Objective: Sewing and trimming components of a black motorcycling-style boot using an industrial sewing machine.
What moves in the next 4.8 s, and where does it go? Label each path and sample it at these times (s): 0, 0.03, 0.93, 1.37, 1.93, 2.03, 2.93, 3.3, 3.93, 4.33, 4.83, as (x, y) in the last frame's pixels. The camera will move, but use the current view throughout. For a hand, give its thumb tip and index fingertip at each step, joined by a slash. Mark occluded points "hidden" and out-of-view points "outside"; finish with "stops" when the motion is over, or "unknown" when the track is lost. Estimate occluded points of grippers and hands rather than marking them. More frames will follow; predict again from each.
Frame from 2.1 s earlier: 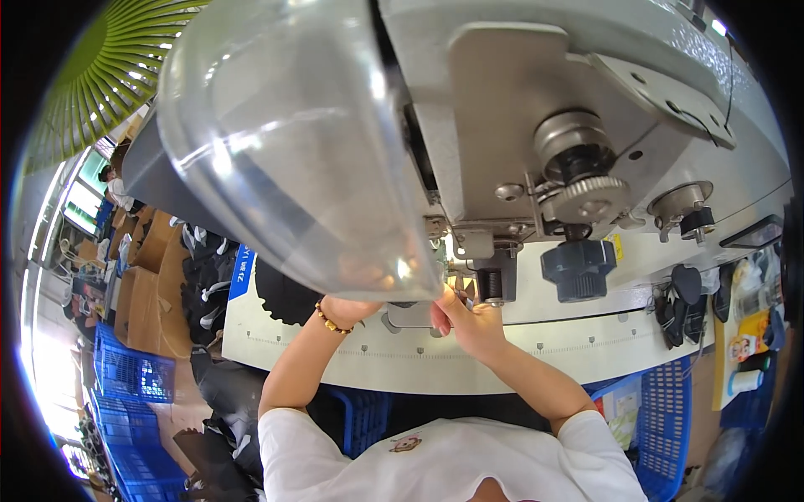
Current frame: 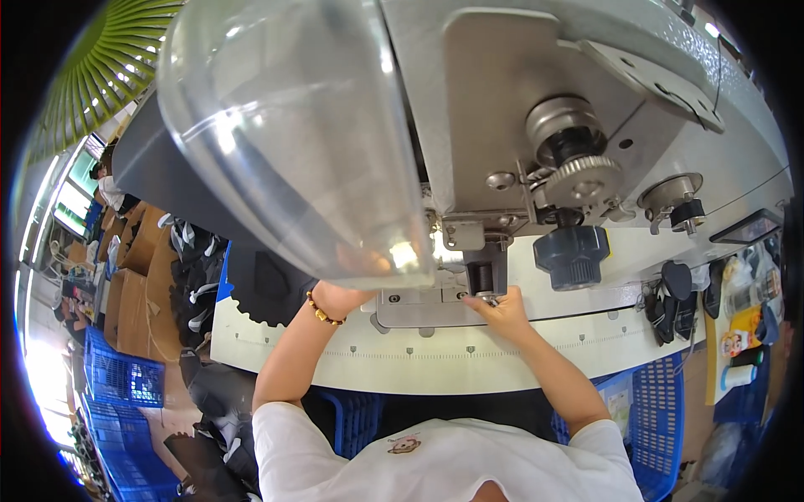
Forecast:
black boot upper: (276, 284) (277, 283) (336, 362) (349, 375) (349, 352) (349, 351) (344, 338) (378, 355) (373, 359) (401, 372) (404, 372)
metal thread snips: (485, 300) (485, 300) (478, 301) (481, 307) (482, 308) (481, 311) (454, 325) (425, 304) (409, 307) (431, 321) (437, 313)
left hand: (386, 265)/(387, 263) (386, 265)/(388, 262) (390, 289)/(399, 274) (404, 299)/(421, 278) (394, 275)/(404, 256) (406, 286)/(409, 262) (355, 235)/(352, 209) (381, 256)/(370, 257) (404, 244)/(398, 211) (404, 253)/(412, 241) (397, 241)/(402, 220)
right hand: (466, 300)/(478, 308) (466, 300)/(478, 308) (461, 303)/(479, 312) (462, 305)/(481, 311) (466, 305)/(480, 309) (465, 304)/(479, 308) (432, 320)/(436, 314) (396, 310)/(412, 322) (392, 297)/(403, 316) (409, 314)/(420, 333) (416, 305)/(426, 323)

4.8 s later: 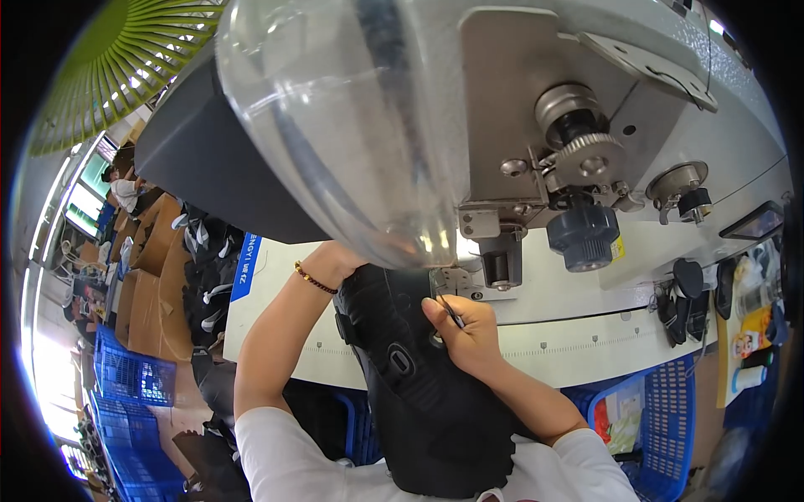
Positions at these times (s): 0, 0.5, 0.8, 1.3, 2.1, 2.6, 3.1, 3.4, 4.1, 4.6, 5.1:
black boot upper: (417, 370) (431, 365) (454, 363) (474, 350) (487, 338) (472, 363) (448, 368) (434, 362) (421, 358) (422, 354) (422, 351)
metal thread snips: (451, 311) (451, 296) (466, 310) (498, 299) (519, 287) (487, 294) (480, 283) (479, 279) (463, 307) (465, 300) (466, 293)
left hand: (412, 240)/(416, 220) (387, 216)/(399, 196) (410, 247)/(419, 235) (424, 270)/(435, 251) (413, 262)/(420, 239) (408, 242)/(421, 227) (388, 188)/(397, 180) (387, 195)/(392, 186) (400, 331)/(376, 276) (397, 326)/(364, 291) (383, 311)/(356, 285)
right hand: (430, 303)/(440, 322) (430, 287)/(436, 304) (457, 321)/(477, 311) (484, 318)/(495, 301) (487, 300)/(511, 292) (464, 301)/(485, 316) (450, 289)/(467, 322) (444, 281)/(462, 320) (442, 294)/(450, 324) (443, 293)/(451, 320) (439, 291)/(436, 304)

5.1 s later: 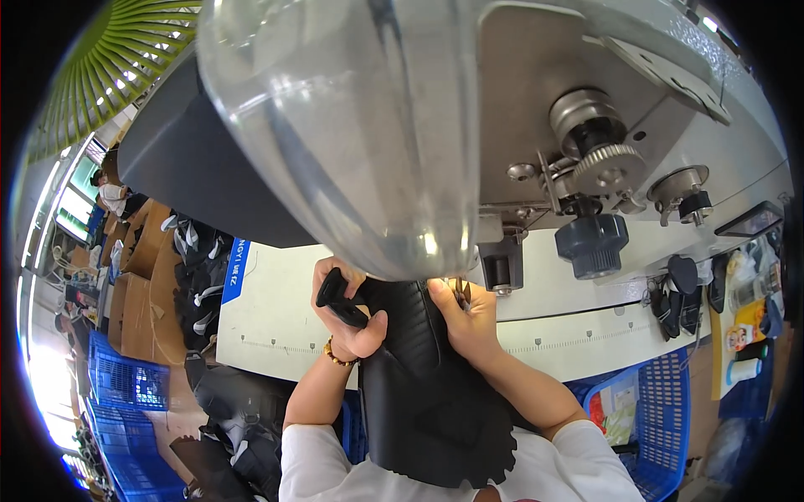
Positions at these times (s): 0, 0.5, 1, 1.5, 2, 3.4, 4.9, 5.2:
black boot upper: (418, 351) (422, 345) (434, 343) (423, 338) (406, 333) (395, 331) (378, 315) (369, 313)
metal thread snips: (461, 291) (465, 284) (475, 285) (473, 276) (468, 267) (471, 307) (465, 282) (464, 292)
left hand: (378, 312)/(350, 286) (377, 291)/(350, 274) (384, 291)/(358, 264) (370, 272)/(354, 260) (354, 230)/(340, 217) unknown
right hand: (434, 290)/(431, 304) (438, 276)/(426, 274) (454, 283)/(459, 290) (450, 274)/(461, 301) (442, 269)/(450, 283) (444, 295)/(471, 314) (445, 275)/(459, 295) (437, 283)/(462, 300)

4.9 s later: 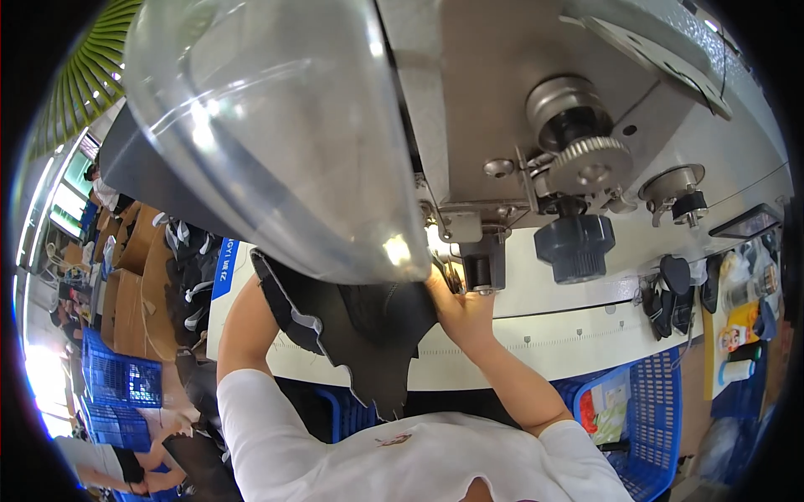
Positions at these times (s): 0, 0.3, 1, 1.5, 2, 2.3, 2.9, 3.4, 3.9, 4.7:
black boot upper: (364, 311) (355, 310) (340, 309) (336, 311) (332, 289) (331, 277) hidden hidden (332, 257) (294, 306)
metal thread snips: (452, 279) (451, 289) (453, 279) (453, 280) (444, 285) (442, 286) hidden hidden (427, 280) (387, 311)
right hand: (432, 272)/(446, 292) (423, 279)/(449, 297) (429, 271)/(422, 283) (432, 268)/(427, 285) (417, 278)/(416, 302) (411, 281)/(420, 314) (401, 291)/(398, 282) (398, 278)/(393, 281) (400, 268)/(401, 300) (361, 314)/(381, 335)

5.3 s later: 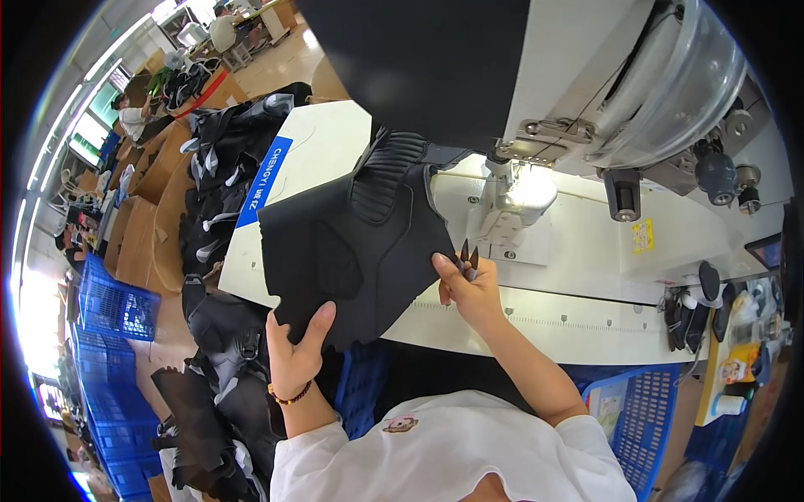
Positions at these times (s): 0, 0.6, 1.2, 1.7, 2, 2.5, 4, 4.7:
black boot upper: (362, 238) (364, 239) (361, 240) (351, 241) (350, 243) (346, 242) (494, 373) (535, 364)
metal thread snips: (469, 260) (481, 261) (473, 235) (449, 222) (446, 231) (433, 209) (598, 339) (630, 321)
left hand: (330, 309)/(317, 297) (336, 310)/(320, 295) (319, 331)/(290, 318) (312, 343)/(306, 332) (310, 343)/(305, 331) (314, 351)/(303, 330) (430, 293)/(430, 284) (461, 353)/(495, 292)
right hand: (440, 258)/(450, 284) (440, 270)/(444, 266) (445, 237)/(442, 229) (421, 226)/(423, 228) (421, 235)/(420, 234) (403, 211)/(415, 227) (568, 336)/(573, 336) (624, 313)/(604, 299)

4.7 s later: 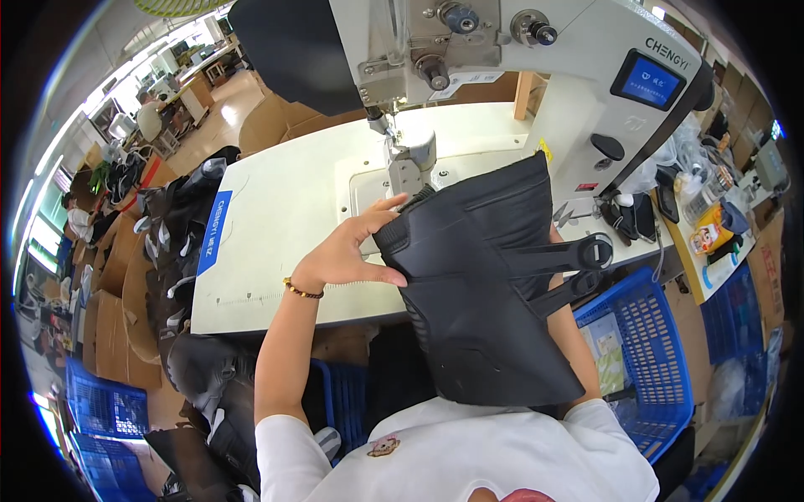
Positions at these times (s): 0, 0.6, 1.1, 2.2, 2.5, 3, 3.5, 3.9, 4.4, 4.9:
black boot upper: (484, 282) (465, 285) (473, 314) (476, 310) (477, 308) (484, 309) (480, 302) (474, 295) (478, 307) (416, 307)
metal thread snips: (559, 218) (562, 229) (541, 244) (546, 250) (549, 236) (479, 242) (492, 221) (502, 229) (464, 230) (514, 179)
left hand: (404, 283)/(414, 222) (413, 300)/(435, 234) (453, 306)/(463, 242) (449, 310)/(419, 264) (446, 309)/(402, 270) (464, 301)/(426, 261) (457, 304)/(426, 261) (438, 322)/(423, 268) (459, 315)/(451, 260) (331, 263)/(342, 254)
right hand: (549, 215)/(525, 211) (558, 214)/(543, 217) (510, 274)/(502, 252) (521, 263)/(534, 268) (525, 245)/(536, 263) (471, 251)/(511, 272) (481, 240)/(505, 262) (485, 242)/(488, 248) (445, 231)/(488, 253) (491, 189)/(486, 211)

